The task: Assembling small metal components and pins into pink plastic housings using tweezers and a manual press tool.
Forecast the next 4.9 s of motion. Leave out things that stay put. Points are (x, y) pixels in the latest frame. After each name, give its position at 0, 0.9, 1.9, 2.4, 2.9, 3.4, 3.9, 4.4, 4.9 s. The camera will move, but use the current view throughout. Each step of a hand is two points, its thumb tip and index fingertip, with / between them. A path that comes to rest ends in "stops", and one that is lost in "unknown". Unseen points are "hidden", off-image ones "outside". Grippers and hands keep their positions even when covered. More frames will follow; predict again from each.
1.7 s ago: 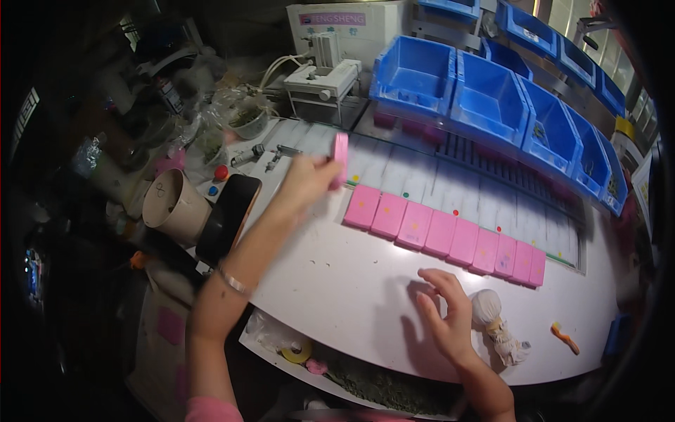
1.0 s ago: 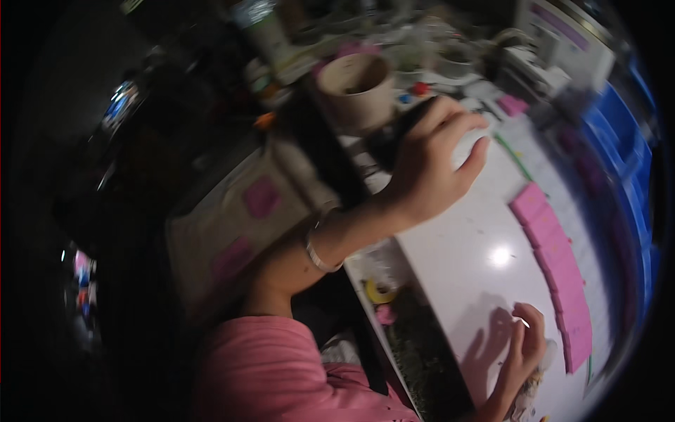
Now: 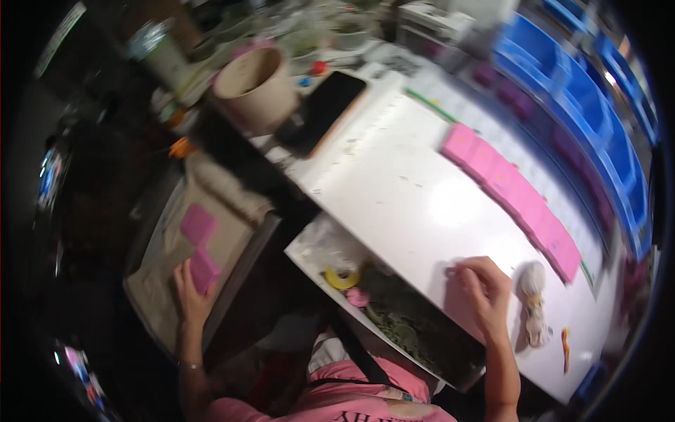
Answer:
pink rubber mold: (204, 269) (494, 267) (523, 303) (501, 294) (500, 305) (501, 304) (502, 304) (502, 304) (527, 300)
pink rubber mold: (207, 274) (471, 258) (481, 242) stops
pink rubber mold: (209, 279) (454, 215) (458, 223) stops
dark green ring-shaped casting: hidden hidden hidden (513, 275) (524, 286) (526, 287) (528, 287) (525, 290) (544, 311)
left hand: (217, 279)/(191, 256) (465, 273)/(503, 238) (534, 297)/(527, 299) (503, 252)/(520, 287) (513, 263)/(518, 307) (517, 267)/(516, 306) (519, 270)/(515, 305) (519, 268)/(519, 303) (552, 308)/(539, 265)
right hand: (467, 274)/(462, 269) (475, 293)/(519, 245) (535, 322)/(550, 309) (477, 355)/(490, 339) (546, 287)/(544, 280) (550, 281)/(545, 275) (551, 279)/(547, 280) (531, 296)/(538, 295) (555, 282)/(530, 293)

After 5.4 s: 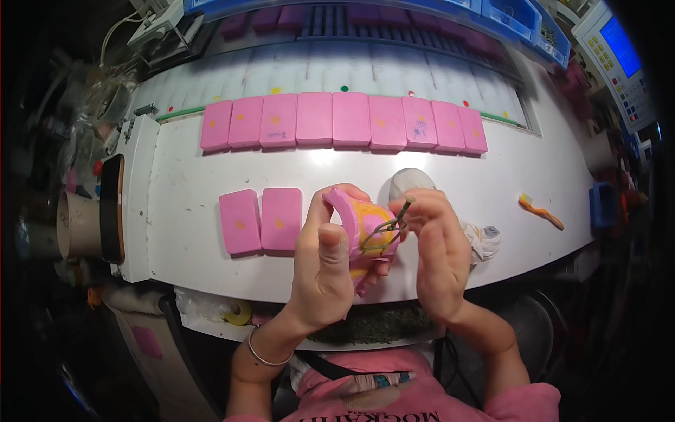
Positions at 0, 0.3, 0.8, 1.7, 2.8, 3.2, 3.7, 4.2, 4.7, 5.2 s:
pink rubber mold: (365, 234) (364, 234) (374, 251) (353, 254) (365, 240) (374, 240) (327, 291) (350, 304) (373, 316) (391, 299)
dark green ring-shaped casting: (386, 231) (386, 236) (411, 237) (364, 237) (388, 230) (399, 234) (423, 213) (387, 267) (377, 277) (410, 260)
left hand: (328, 230)/(372, 202) (320, 204)/(368, 209) (360, 214)/(391, 219) (343, 223)/(369, 249) (345, 208)/(380, 250) (356, 210)/(383, 256) (325, 225)/(357, 247) (367, 265)/(372, 258) (392, 285)/(397, 271) (414, 262)/(416, 249)
right hand: (424, 221)/(397, 204) (393, 246)/(403, 228) (385, 253)/(389, 236) (435, 225)/(416, 222) (383, 257)/(389, 239) (391, 254)/(395, 242) (413, 238)/(406, 236) (413, 262)/(411, 235) (410, 285)/(416, 273) (432, 256)/(424, 271)

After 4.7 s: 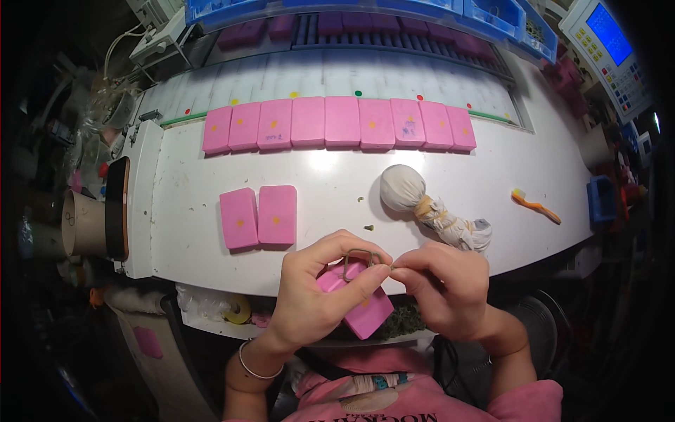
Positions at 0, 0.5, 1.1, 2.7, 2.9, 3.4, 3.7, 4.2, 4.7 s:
pink rubber mold: (361, 303) (398, 283) (395, 218) (334, 203) (346, 191) (367, 243) (374, 236) (342, 224) (156, 116)
white cloth powder pouch: (426, 207) (426, 207) (426, 207) (369, 234) (374, 232) (410, 195) stops
dark green ring-shaped casting: (364, 265) (396, 250) hidden hidden hidden hidden hidden hidden hidden
left hand: (378, 272)/(382, 259) (400, 252)/(402, 239) (308, 160)/(361, 170) (316, 168)/(361, 173) (307, 163)/(354, 171) (306, 211)/(369, 209) (362, 271)/(373, 219) (349, 234)/(355, 206) (185, 125)/(200, 124)
right hand: (396, 273)/(401, 261) (416, 245)/(410, 260) (497, 57)/(476, 63) (418, 278)/(371, 231) (419, 275)/(376, 229) (391, 259)/(405, 234) (388, 248)/(399, 206) (375, 241)/(381, 212) (302, 256)/(287, 187)

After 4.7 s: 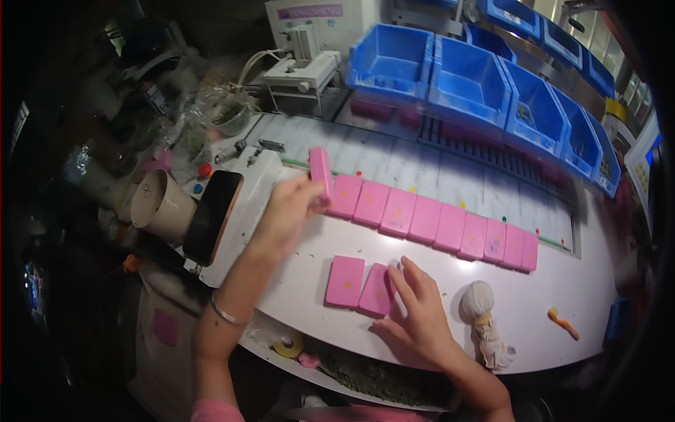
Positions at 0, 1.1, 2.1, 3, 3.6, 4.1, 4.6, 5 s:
pink rubber mold: (321, 175) (323, 143) hidden hidden hidden hidden hidden hidden
pink rubber mold: (379, 289) (426, 299) (429, 337) (431, 340) (439, 336) (446, 319) (436, 316) (444, 317)
dark green ring-shaped casting: hidden hidden (437, 319) (441, 325) (444, 320) (454, 332) (450, 325) (457, 328)
left hand: (321, 180)/(332, 184) (430, 304)/(428, 296) (415, 298)/(444, 328) (428, 306)/(446, 338) (429, 299)/(455, 325) (425, 308)/(451, 298) (414, 280)/(438, 290) (439, 293)/(440, 332)
right hand: (380, 323)/(394, 268) (412, 333)/(447, 278) (452, 331)/(454, 312) (454, 316)/(458, 317) (470, 306)/(467, 302) (474, 300)/(448, 292) (445, 331)/(457, 317) (439, 328)/(448, 319)

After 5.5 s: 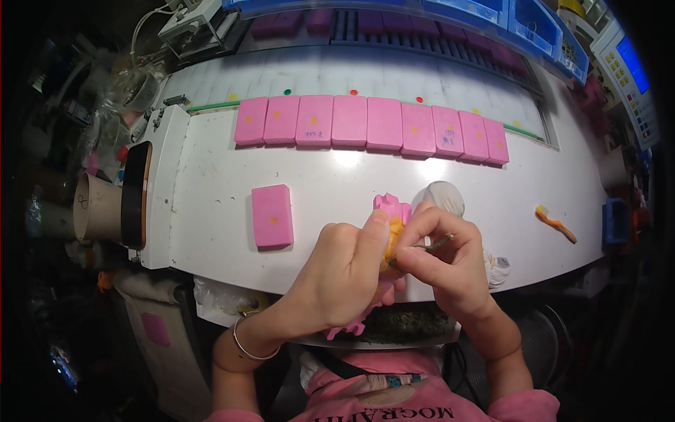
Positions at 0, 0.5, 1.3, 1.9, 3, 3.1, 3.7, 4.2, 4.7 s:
pink rubber mold: (386, 253) (365, 306) (382, 308) (391, 315) (423, 259) (410, 253) (396, 239) (388, 253) (386, 228)
white cloth powder pouch: (446, 206) (446, 206) (446, 206) (446, 206) (446, 206) (446, 206) (448, 212) (414, 218) (461, 223)
dark green ring-shaped casting: (422, 248) (442, 228) (410, 254) (394, 267) (580, 24) hidden hidden hidden hidden
left hand: (382, 215)/(392, 269) (377, 241)/(405, 248) (403, 271)/(398, 258) (409, 279)/(407, 269) (403, 184)/(431, 211) (383, 182)/(419, 207) (371, 181)/(422, 206) (369, 191)/(410, 231) (364, 185)/(414, 202)
right hand: (400, 257)/(399, 250) (443, 232)/(424, 223) (425, 276)/(418, 240) (423, 285)/(428, 274) (590, 31)/(587, 26) (588, 33)/(580, 23) (463, 238)/(457, 192) (438, 257)/(415, 224) (465, 279)/(441, 238)

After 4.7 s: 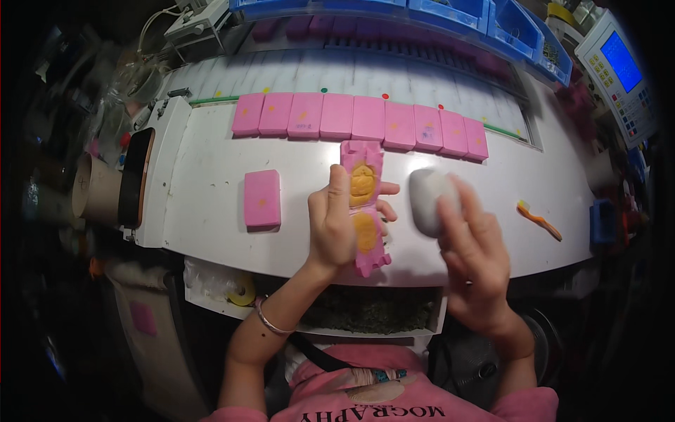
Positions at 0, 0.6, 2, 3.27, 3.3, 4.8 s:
pink rubber mold: (364, 209) (370, 200) (202, 63) hidden hidden hidden
pink rubber mold: (262, 199) (262, 199) (255, 204) (367, 234) (367, 235) (367, 257)
white cloth powder pouch: (436, 206) (428, 208) (442, 217) stops
dark green ring-shaped casting: hidden hidden hidden (365, 214) (365, 212) (373, 236)
left hand: (343, 167)/(391, 187) (337, 177)/(379, 183) (207, 62)/(194, 65) (326, 197)/(383, 214) (324, 197)/(385, 215) (343, 212)/(393, 240)
right hand: (443, 262)/(413, 214) (432, 248)/(420, 198) (282, 241)/(257, 178) (383, 319)/(371, 298) (377, 323)/(362, 302) (388, 227)/(391, 226)

